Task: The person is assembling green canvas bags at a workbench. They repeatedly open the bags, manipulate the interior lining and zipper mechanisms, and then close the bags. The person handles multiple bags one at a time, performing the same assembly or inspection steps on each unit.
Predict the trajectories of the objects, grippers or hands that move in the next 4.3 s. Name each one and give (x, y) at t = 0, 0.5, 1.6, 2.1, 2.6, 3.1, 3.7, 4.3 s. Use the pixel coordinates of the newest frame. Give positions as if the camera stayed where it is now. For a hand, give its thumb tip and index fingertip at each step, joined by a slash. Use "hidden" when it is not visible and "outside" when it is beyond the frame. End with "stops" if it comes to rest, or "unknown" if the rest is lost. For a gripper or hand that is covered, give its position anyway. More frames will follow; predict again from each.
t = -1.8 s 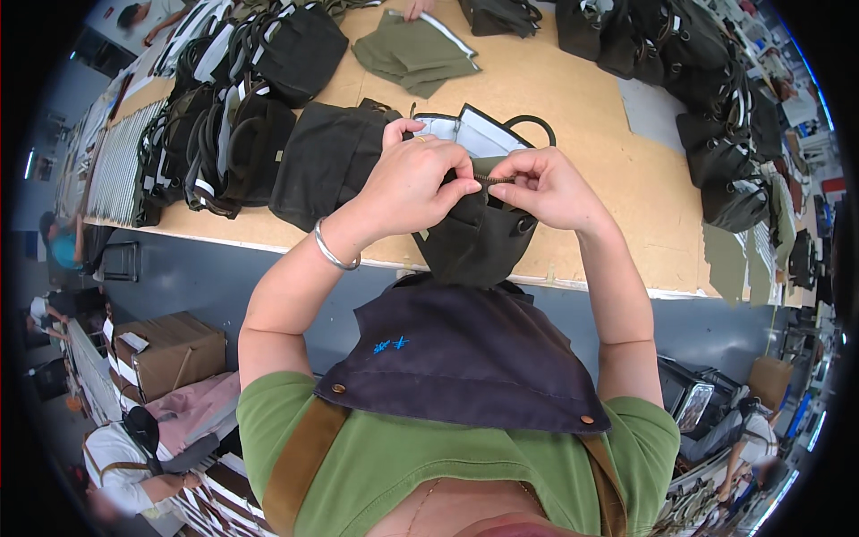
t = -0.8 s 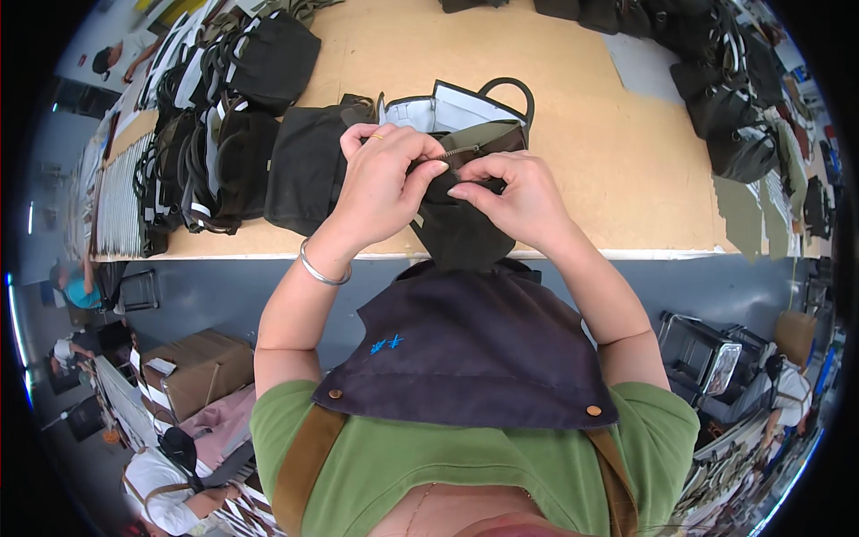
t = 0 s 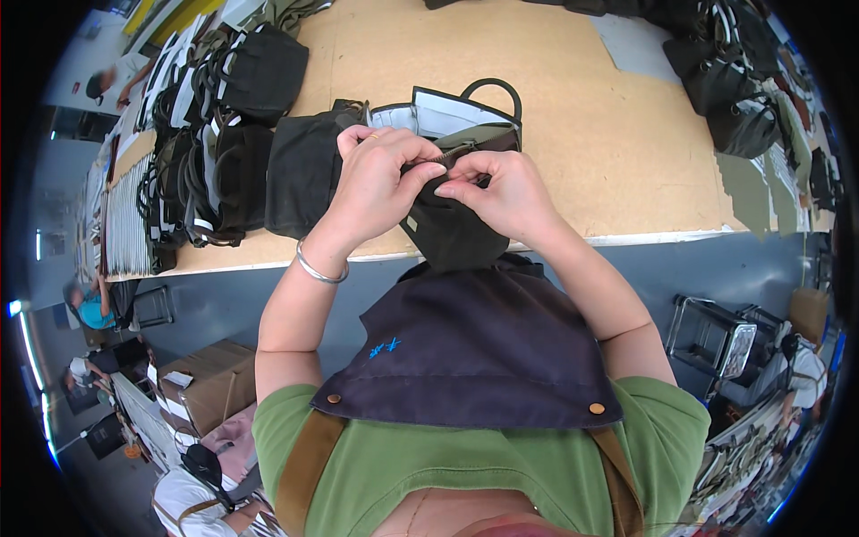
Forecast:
dark green canvas bag with olive lining: (462, 181) (461, 184) (442, 188) (449, 194) (450, 196) (448, 196) (444, 193) (438, 190)
left hand: (432, 170)/(430, 160) (431, 177)/(428, 170) (422, 199)/(426, 171) (438, 215)/(440, 199) (447, 216)/(450, 204) (447, 219)/(445, 208) (449, 213)/(457, 200) (436, 200)/(445, 194)
right hand: (441, 192)/(451, 182) (436, 202)/(449, 199) (470, 222)/(462, 196) (485, 209)/(474, 208) (484, 207)/(481, 205) (498, 195)/(491, 194) (490, 209)/(475, 201) (473, 199)/(468, 195)

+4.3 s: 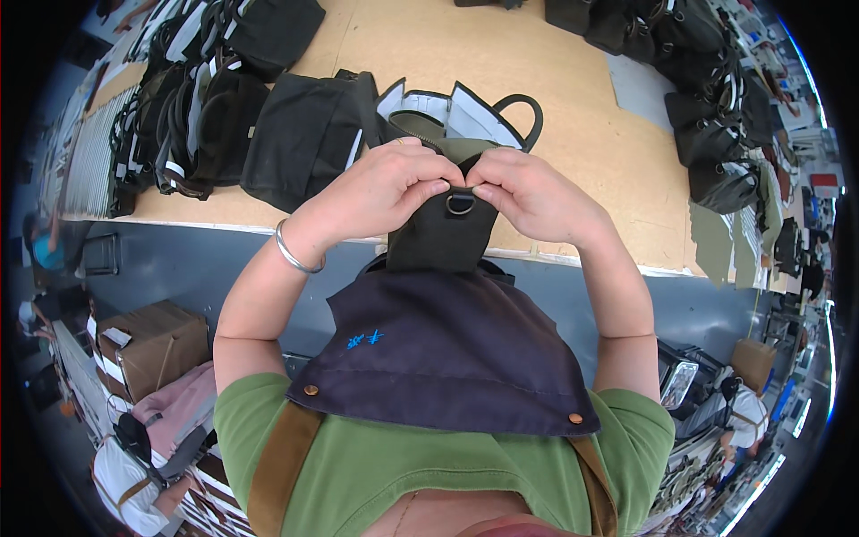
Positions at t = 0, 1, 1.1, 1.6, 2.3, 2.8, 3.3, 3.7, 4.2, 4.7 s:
dark green canvas bag with olive lining: (447, 179) (467, 163) (451, 109) (472, 160) (467, 155) (459, 181) (450, 189) (451, 189) (447, 192) (441, 193)
left hand: (445, 188)/(454, 184) (458, 167)/(460, 138) (424, 114)/(418, 72) (377, 134)/(382, 137) (476, 238)/(479, 225) (471, 185)/(476, 177) (468, 164)/(470, 151) (470, 186)/(466, 169) (475, 192)/(465, 182) (471, 189)/(458, 180)
right hand: (479, 195)/(475, 191) (457, 111)/(455, 80) (472, 145)/(433, 105) (582, 168)/(570, 167) (483, 174)/(478, 172) (498, 131)/(493, 132) (509, 151)/(498, 149) (504, 162)/(489, 161) (506, 168)/(487, 170) (510, 164)/(483, 172)

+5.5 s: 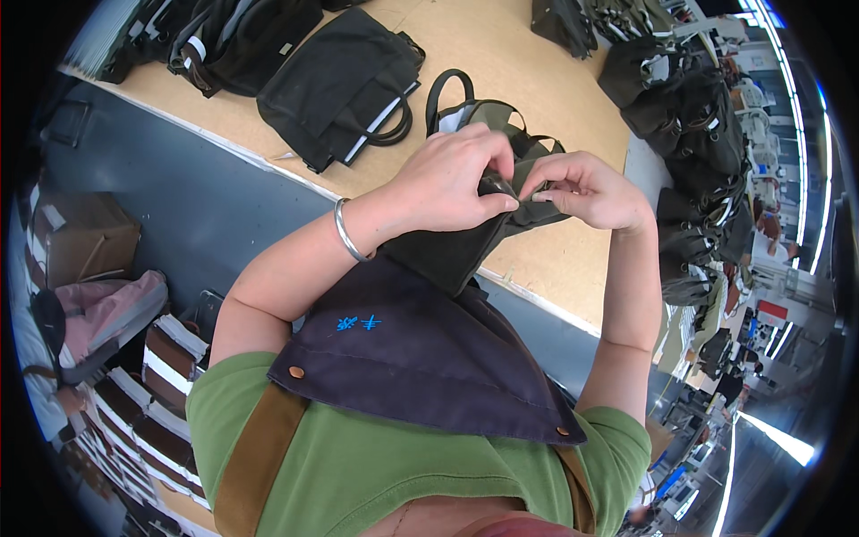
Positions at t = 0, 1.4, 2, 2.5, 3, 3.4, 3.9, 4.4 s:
left hand: (506, 200)/(505, 178) (512, 176)/(495, 174) (510, 173)/(498, 175) (512, 176)/(500, 164) (513, 187)/(512, 180) (503, 179)/(502, 178) (500, 187)/(494, 182) (404, 128)/(420, 125)
right hand: (539, 202)/(523, 201) (529, 164)/(519, 162) (533, 167)/(524, 165) (529, 170)/(529, 169) (536, 171)/(534, 169) (525, 175)/(529, 172) (517, 173)/(520, 166) (516, 210)/(524, 201)

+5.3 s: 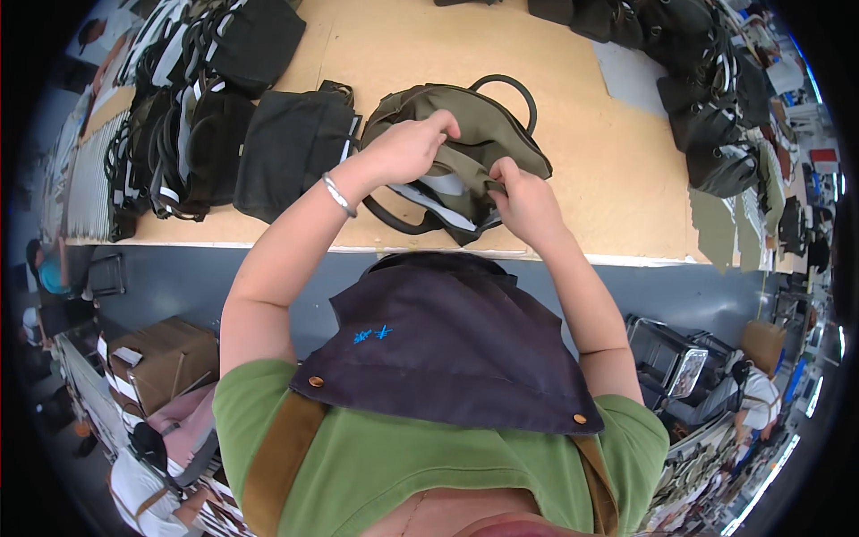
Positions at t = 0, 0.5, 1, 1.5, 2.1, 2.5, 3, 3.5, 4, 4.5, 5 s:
dark green canvas bag with olive lining: (454, 158) (452, 157) (448, 162) (470, 181) (469, 178) (467, 180) (468, 178) (468, 178) (464, 178) stops
left hand: (448, 155)/(453, 140) (461, 204)/(476, 192) (451, 235)/(459, 226) (446, 191)/(449, 181) (448, 185)/(445, 167) (445, 186)/(441, 168) (444, 190)/(438, 171) (451, 179)/(438, 169) (452, 177)/(439, 171) stops
right hand: (491, 195)/(496, 176) (491, 200)/(486, 196) (477, 202)/(472, 195) (482, 184)/(481, 181) (487, 189)/(479, 183) (487, 192)/(475, 187) (475, 202)/(471, 201) (478, 183)/(476, 187) (480, 184)/(483, 191) (479, 185)/(475, 185) (479, 178)/(475, 182)

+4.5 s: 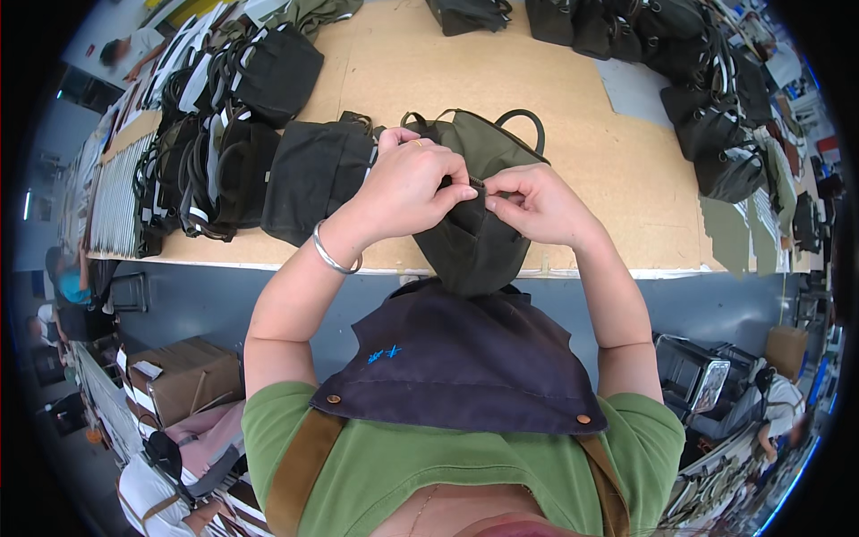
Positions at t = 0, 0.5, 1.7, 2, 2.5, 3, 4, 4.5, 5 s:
left hand: (466, 196)/(450, 192) (469, 196)/(451, 191) (451, 198)/(456, 192) (449, 203)/(454, 197) (452, 206)/(457, 200) (455, 199)/(458, 198) (449, 205)/(453, 203) (442, 222)/(448, 203) (452, 218)/(457, 206)
right hand: (489, 204)/(486, 205) (488, 197)/(485, 201) (477, 219)/(479, 215) (471, 228)/(481, 220) (469, 228)/(481, 223) (465, 221)/(475, 216) (486, 221)/(492, 194) (491, 229)/(488, 210) (493, 210)/(488, 208)

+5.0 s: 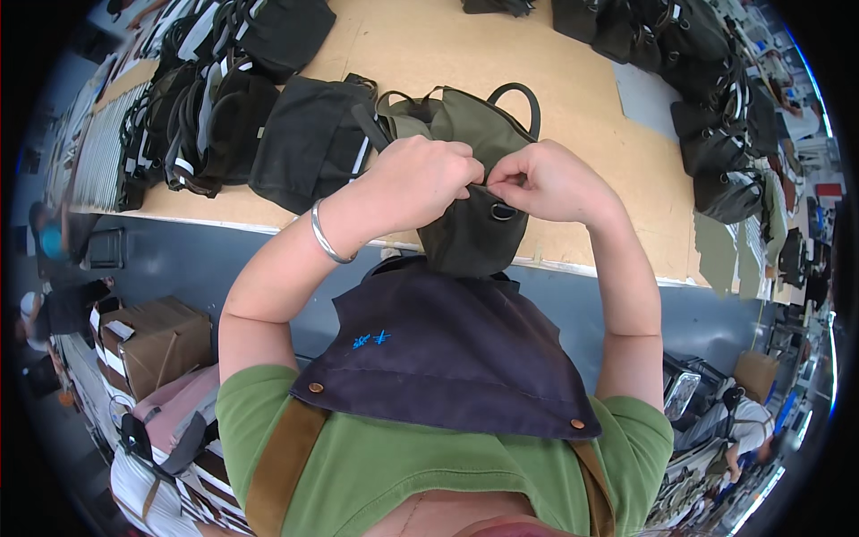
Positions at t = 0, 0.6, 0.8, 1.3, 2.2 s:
dark green canvas bag with olive lining: (470, 179) (472, 178) (463, 180) (463, 181) (490, 146)
left hand: (458, 194)/(465, 181) (446, 181)/(450, 174) (452, 188)/(457, 179) (459, 198)/(462, 194) (432, 215)/(439, 193)
right hand: (502, 191)/(496, 188) (518, 192)/(506, 184) (508, 200)/(493, 190) (499, 204)/(493, 198) (531, 205)/(539, 188)

